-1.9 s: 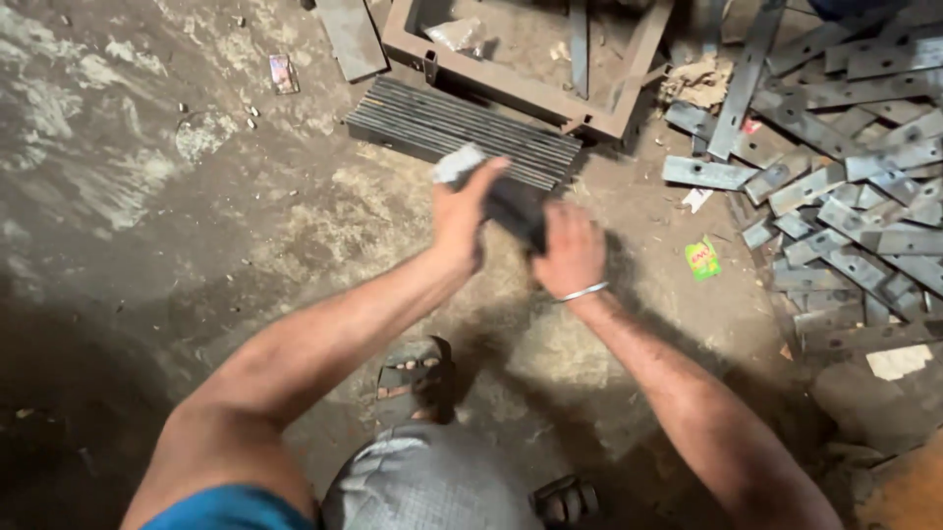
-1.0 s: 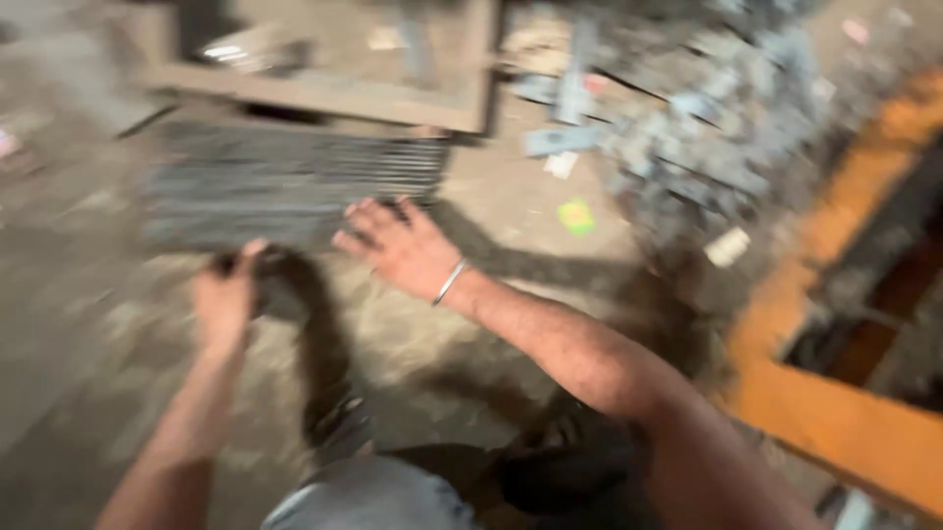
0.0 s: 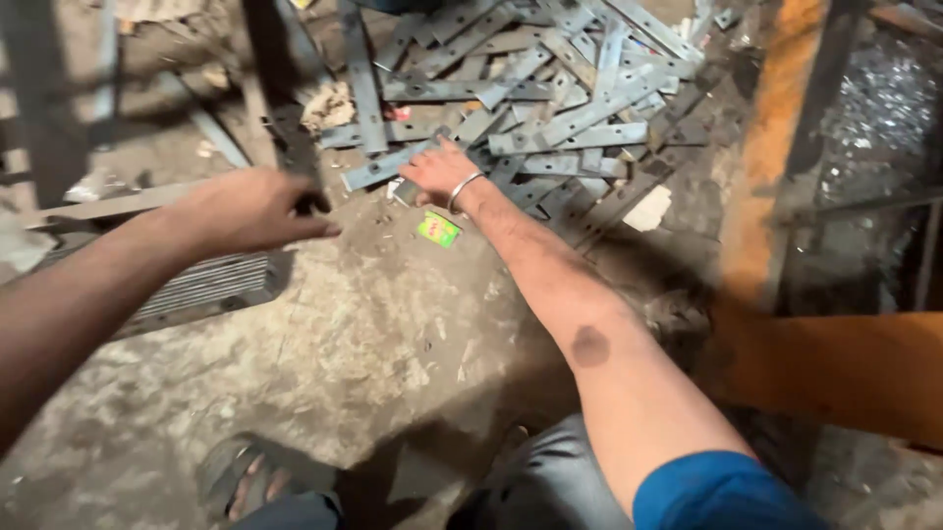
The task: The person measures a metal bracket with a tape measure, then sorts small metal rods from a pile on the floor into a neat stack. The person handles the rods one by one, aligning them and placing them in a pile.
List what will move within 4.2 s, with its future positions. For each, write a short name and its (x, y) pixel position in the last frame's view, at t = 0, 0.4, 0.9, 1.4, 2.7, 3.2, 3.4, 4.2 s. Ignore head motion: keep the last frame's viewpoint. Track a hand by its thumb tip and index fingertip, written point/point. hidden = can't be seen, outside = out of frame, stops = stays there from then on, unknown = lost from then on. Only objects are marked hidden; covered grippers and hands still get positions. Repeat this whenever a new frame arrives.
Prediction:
bunch of flat metal strips with holes: hidden (371, 139) (310, 169) (285, 171) (310, 161) (325, 163) (314, 162) (307, 158)
flat metal strip with holes: (386, 166) (386, 166) (394, 170) (401, 173) (351, 158) hidden hidden hidden
flat metal strip with holes: hidden hidden hidden hidden hidden (583, 147) (585, 146) (342, 150)
left hand: (335, 235)/(314, 210) (415, 157)/(391, 127) (320, 141)/(319, 162) (285, 140)/(289, 152) (322, 146)/(310, 113) (347, 141)/(334, 144) (331, 139)/(322, 145) (343, 155)/(307, 115)
right hand: (423, 200)/(406, 170) (352, 124)/(357, 67) (423, 186)/(411, 166) (401, 183)/(387, 163) (354, 183)/(354, 164) (535, 176)/(521, 139) (528, 168)/(520, 156) (349, 176)/(351, 124)

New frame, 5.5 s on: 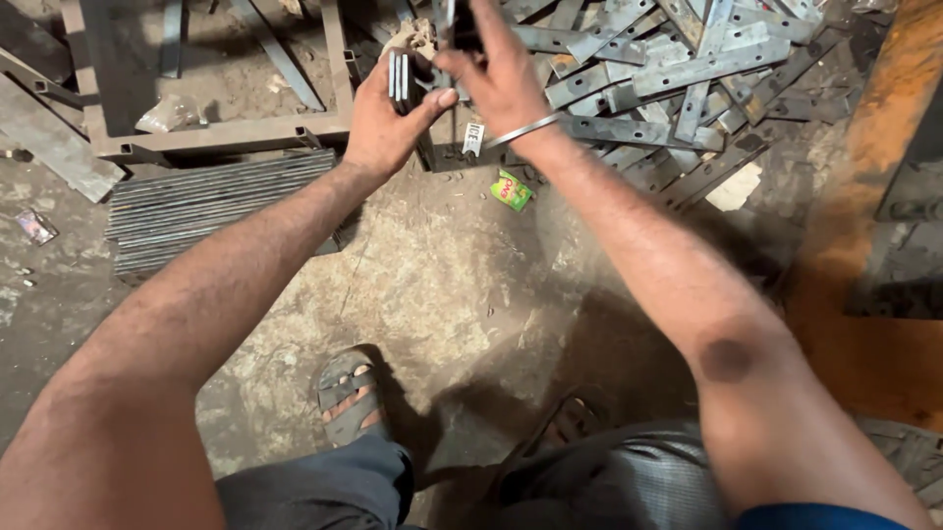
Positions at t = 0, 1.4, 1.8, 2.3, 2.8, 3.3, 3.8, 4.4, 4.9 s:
bunch of flat metal strips with holes: (407, 103) (428, 102) (417, 101) (423, 89) (417, 96) (408, 98) (429, 89) (431, 76) (414, 89)
flat metal strip with holes: hidden hidden hidden (622, 161) (521, 78) hidden hidden hidden hidden
flat metal strip with holes: hidden hidden hidden hidden hidden hidden (673, 154) (528, 155) (458, 61)
left hand: (453, 96)/(421, 59) (475, 104)/(442, 68) (460, 104)/(427, 56) (457, 87)/(434, 68) (460, 100)/(430, 70) (452, 102)/(420, 63) (463, 91)/(441, 77) (473, 78)/(441, 52) (446, 111)/(421, 18)
right hand: (436, 54)/(454, 4) (505, 68)/(533, 12) (459, 170)/(452, 114) (607, 167)/(604, 162) (504, 89)/(515, 48) (464, 158)/(460, 110) (642, 163)/(682, 133) (493, 215)/(496, 225) (471, 157)/(482, 126)

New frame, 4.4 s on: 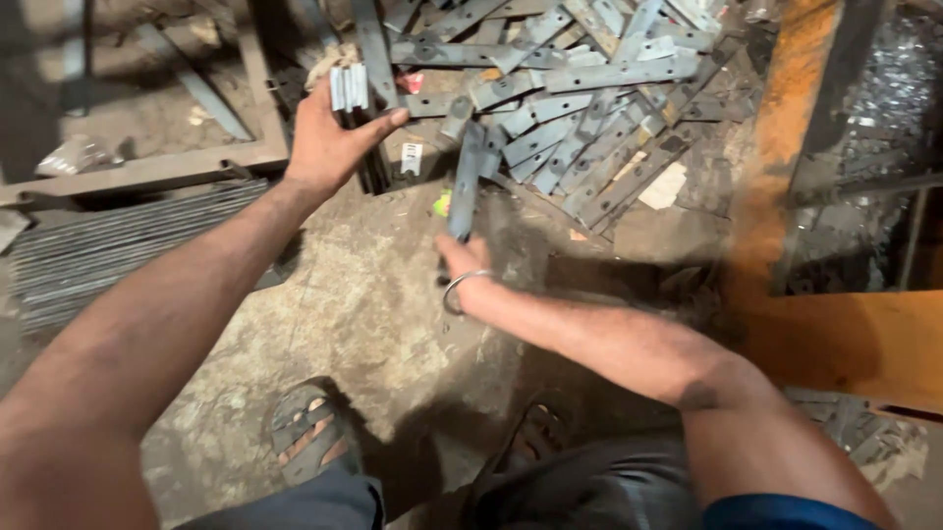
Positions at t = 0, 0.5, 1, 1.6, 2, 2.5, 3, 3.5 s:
bunch of flat metal strips with holes: (358, 115) (341, 129) (358, 138) (347, 132) (337, 133) (334, 137) (325, 120) (335, 130)
flat metal strip with holes: (467, 180) (389, 94) hidden hidden hidden hidden hidden hidden
flat metal strip with holes: hidden hidden (493, 86) (482, 78) (483, 84) (476, 86) (401, 178) (301, 130)
left hand: (399, 115)/(366, 91) (374, 150)/(342, 60) (387, 148)/(366, 128) (380, 150)/(366, 120) (373, 151)/(354, 127) (368, 157)/(352, 128) (359, 129)/(346, 105) (362, 150)/(355, 119)
right hand: (439, 240)/(443, 250) (412, 186)/(419, 155) (386, 198)/(393, 165) (451, 122)/(445, 112) (463, 132)/(446, 122) (455, 129)/(452, 127) (383, 264)/(379, 260) (354, 129)/(352, 70)

